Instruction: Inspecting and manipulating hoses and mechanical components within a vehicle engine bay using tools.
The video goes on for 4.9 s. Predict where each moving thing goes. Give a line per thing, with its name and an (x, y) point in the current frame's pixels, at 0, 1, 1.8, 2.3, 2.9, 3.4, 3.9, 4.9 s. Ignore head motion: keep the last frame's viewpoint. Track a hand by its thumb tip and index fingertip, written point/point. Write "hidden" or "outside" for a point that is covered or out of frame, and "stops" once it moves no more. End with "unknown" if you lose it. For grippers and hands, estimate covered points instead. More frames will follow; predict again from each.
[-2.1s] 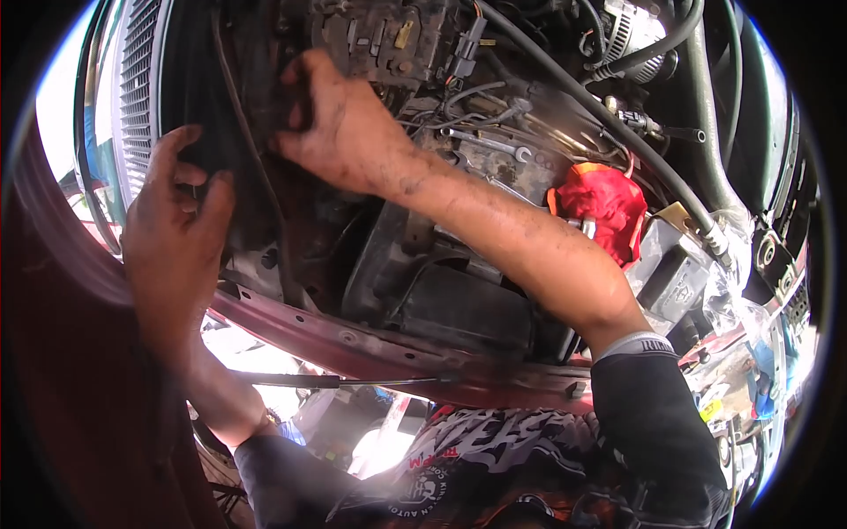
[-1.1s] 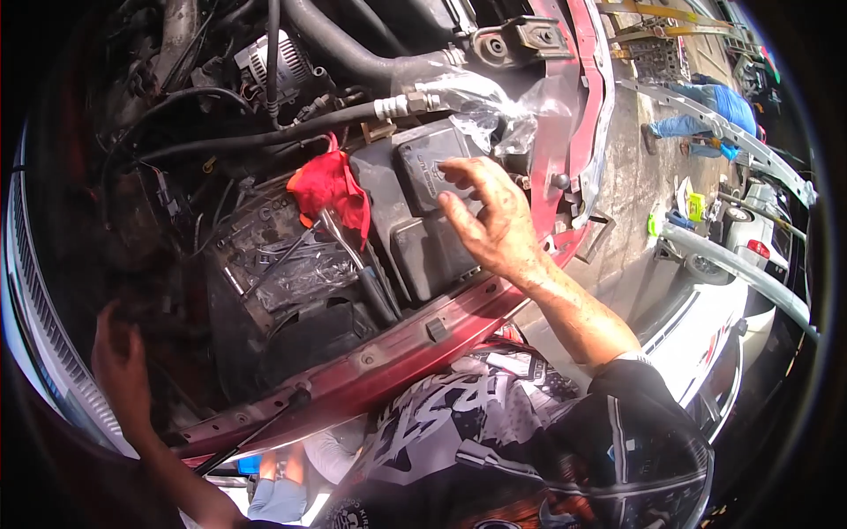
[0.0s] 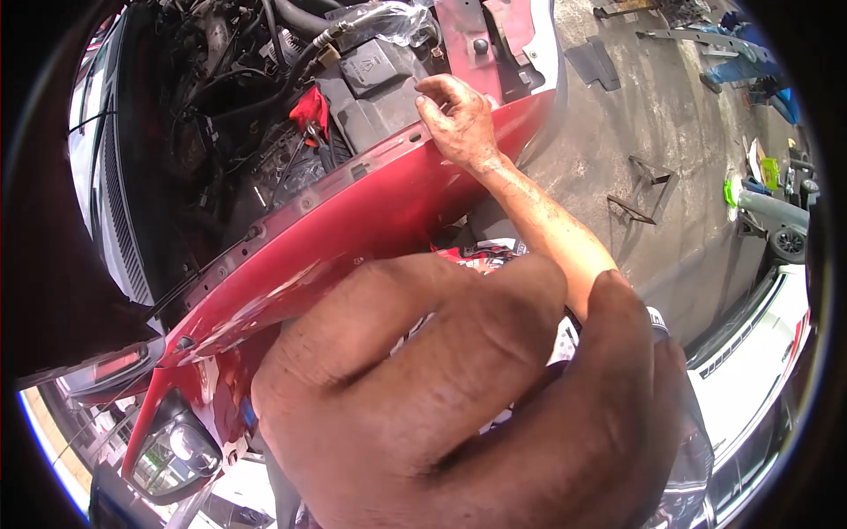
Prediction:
clear plastic strip: (421, 29) (421, 29) (421, 29) (421, 29) (421, 32) (422, 34) (413, 43) (437, 37)
left hand: (616, 381)/(673, 358) (281, 193)/(273, 182) unknown
right hand: (423, 102)/(422, 90) (576, 257)/(577, 255) (566, 218)/(568, 216) (485, 57)/(485, 45) (381, 26)/(389, 29) (422, 71)/(420, 61) (423, 1)/(420, 1) (431, 9)/(422, 9)

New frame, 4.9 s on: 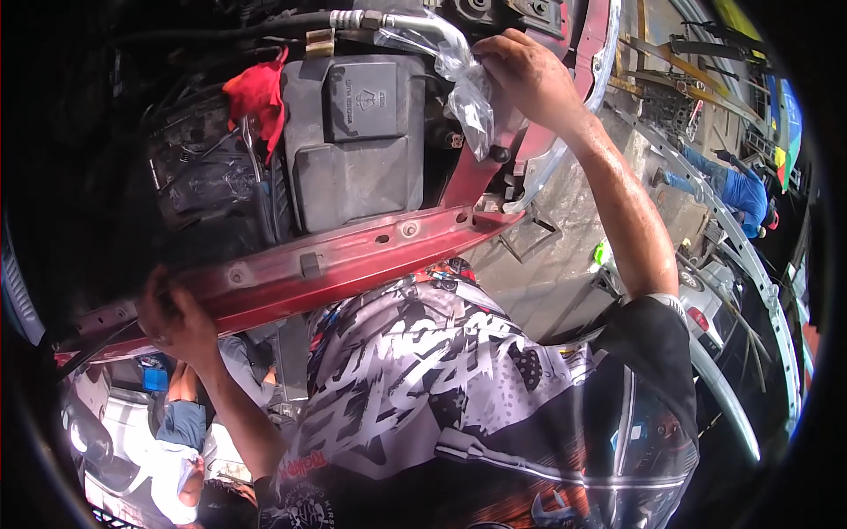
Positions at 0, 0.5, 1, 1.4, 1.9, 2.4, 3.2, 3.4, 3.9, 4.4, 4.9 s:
clear plastic strip: (471, 106) (517, 85) (503, 117) (481, 117) (505, 102) (505, 83) (447, 117) (459, 126) (469, 122) (512, 100) (488, 114)
left hand: (172, 281)/(158, 267) (170, 296)/(162, 283) (173, 297)/(163, 285) (180, 298)/(170, 285) (177, 295)/(168, 281) (179, 296)/(169, 284) (183, 291)/(171, 279) (183, 289)/(172, 276) (188, 289)/(175, 274) (188, 291)/(176, 277) (183, 287)/(170, 270)
right hand: (493, 66)/(482, 53) (524, 69)/(515, 38) (500, 81)/(501, 70) (504, 89)/(516, 89) (501, 70)/(496, 64) (511, 78)/(516, 58) (481, 88)/(478, 78) (487, 94)/(492, 84) (492, 90)/(484, 71) (507, 72)/(515, 60) (497, 81)/(492, 69)

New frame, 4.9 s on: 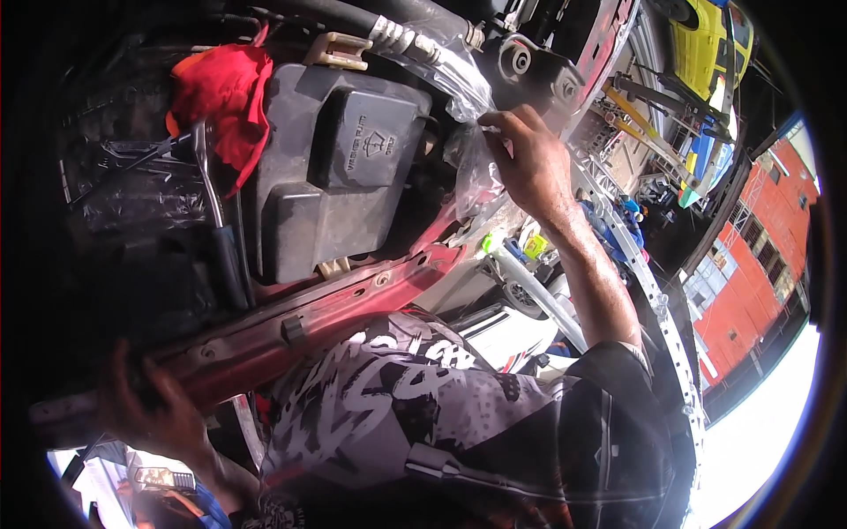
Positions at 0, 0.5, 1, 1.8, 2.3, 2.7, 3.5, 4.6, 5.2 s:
clear plastic strip: (474, 172) (457, 171) (458, 166) (448, 168) (457, 165) (461, 177) (445, 177) (425, 181) (446, 173)
left hand: (137, 356)/(117, 338) (232, 269)/(238, 221) (469, 130)/(480, 103) (439, 129)/(445, 110) (455, 124)/(464, 116) (460, 139)/(463, 127) (444, 151)/(448, 140) (408, 179)/(420, 149) (443, 144)/(433, 128)
right hand: (490, 141)/(488, 125) (490, 141)/(498, 142) (486, 132)/(474, 155) (487, 130)/(481, 113) (486, 127)/(487, 114) (484, 126)/(487, 115) (495, 140)/(483, 131) (454, 148)/(459, 125) (469, 144)/(457, 126)

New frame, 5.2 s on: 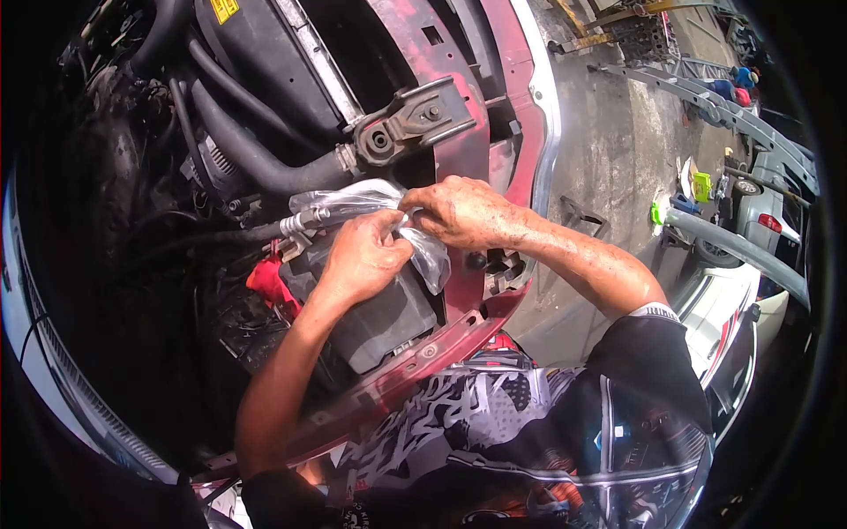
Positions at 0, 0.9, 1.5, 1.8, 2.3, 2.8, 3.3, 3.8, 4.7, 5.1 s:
clear plastic bag: (355, 200) (353, 194) (385, 201) (374, 198) (330, 182) hidden hidden hidden hidden hidden
clear plastic strip: (426, 254) (427, 244) (723, 92) (551, 188) (521, 189) (487, 184) (490, 189) (519, 347) (463, 415) (453, 402)
left hand: (398, 241)/(399, 225) (392, 219)/(374, 198) (383, 218)/(370, 192) (335, 210)/(312, 176) (272, 188)/(268, 197) (168, 240)/(156, 242) (157, 388)/(136, 357) (415, 392)/(418, 378) (411, 451)/(406, 425) (365, 435)/(368, 418)
right hand: (423, 222)/(415, 209) (407, 217)/(408, 225) (710, 109)/(693, 124) (504, 225)/(514, 229) (470, 229)/(478, 213) (459, 218)/(472, 206) (468, 216)/(463, 212) (449, 442)/(442, 406) (409, 460)/(399, 441) (408, 443)/(403, 419)

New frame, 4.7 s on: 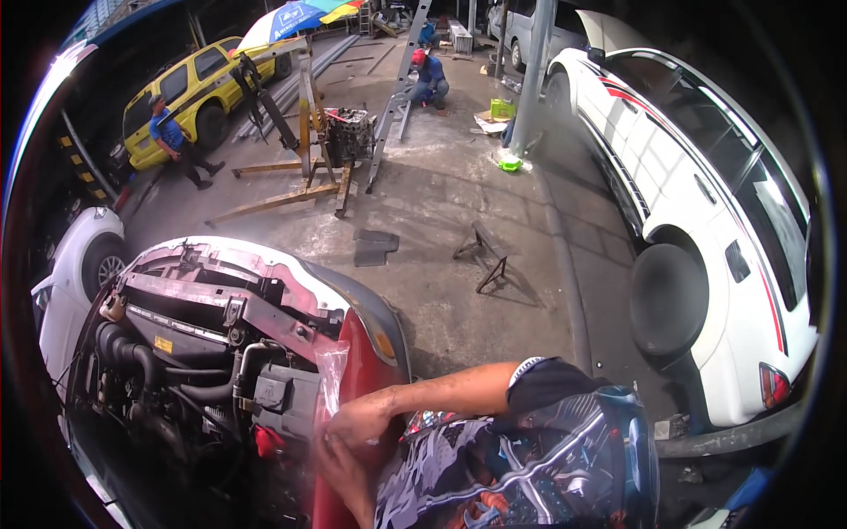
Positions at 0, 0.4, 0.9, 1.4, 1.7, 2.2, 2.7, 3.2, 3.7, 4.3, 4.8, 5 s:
clear plastic strip: (330, 384) (334, 388) (331, 441) (330, 461) (322, 465) (324, 475) (354, 455) (363, 451) (370, 464) (270, 519) stops
left hand: (330, 435)/(325, 426) (313, 454)/(312, 445) (322, 448)/(320, 440) (330, 472)/(314, 469) (324, 480)/(310, 477) (311, 488)/(306, 481) (348, 466)/(309, 457) (367, 474)/(378, 470) (374, 491)/(385, 485) outside outside outside
right hand: (346, 448)/(338, 445) (347, 442)/(327, 427) (340, 455)/(324, 442) (341, 457)/(349, 452) (328, 463)/(340, 458) (336, 466)/(348, 462) (360, 446)/(359, 442) (365, 437)/(367, 431) (379, 445)/(373, 443) (286, 453)/(279, 451) (312, 472)/(303, 474) (304, 473)/(294, 475)

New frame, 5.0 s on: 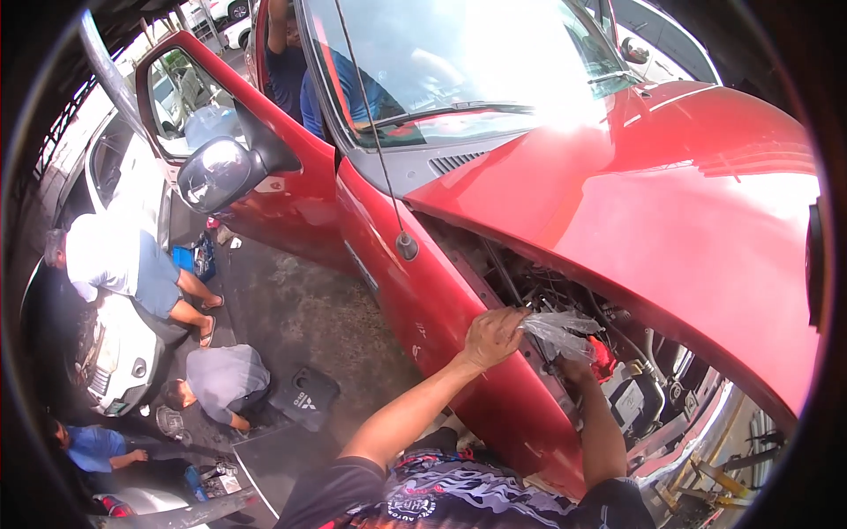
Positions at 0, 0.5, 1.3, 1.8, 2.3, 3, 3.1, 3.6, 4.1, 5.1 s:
clear plastic bag: (559, 327) (590, 400) (558, 473) (564, 453) (555, 452) (543, 457) (552, 463) (586, 442) (618, 418) (635, 417)
clear plastic strip: (569, 344) (603, 425) (566, 491) (552, 481) (553, 464) hidden hidden hidden hidden hidden
left hand: (520, 327)/(525, 311) (532, 398)/(546, 387) (515, 461)/(530, 449) (544, 423)/(552, 411) (546, 427)/(550, 417) (551, 456)/(552, 455) (556, 455)/(557, 454) (571, 458)/(571, 457) stops
right hand: (552, 362)/(554, 348) (667, 380)/(675, 368) (579, 480)/(569, 464) (588, 474)/(597, 458) outside (535, 478)/(554, 458) (544, 487)/(571, 460) unknown

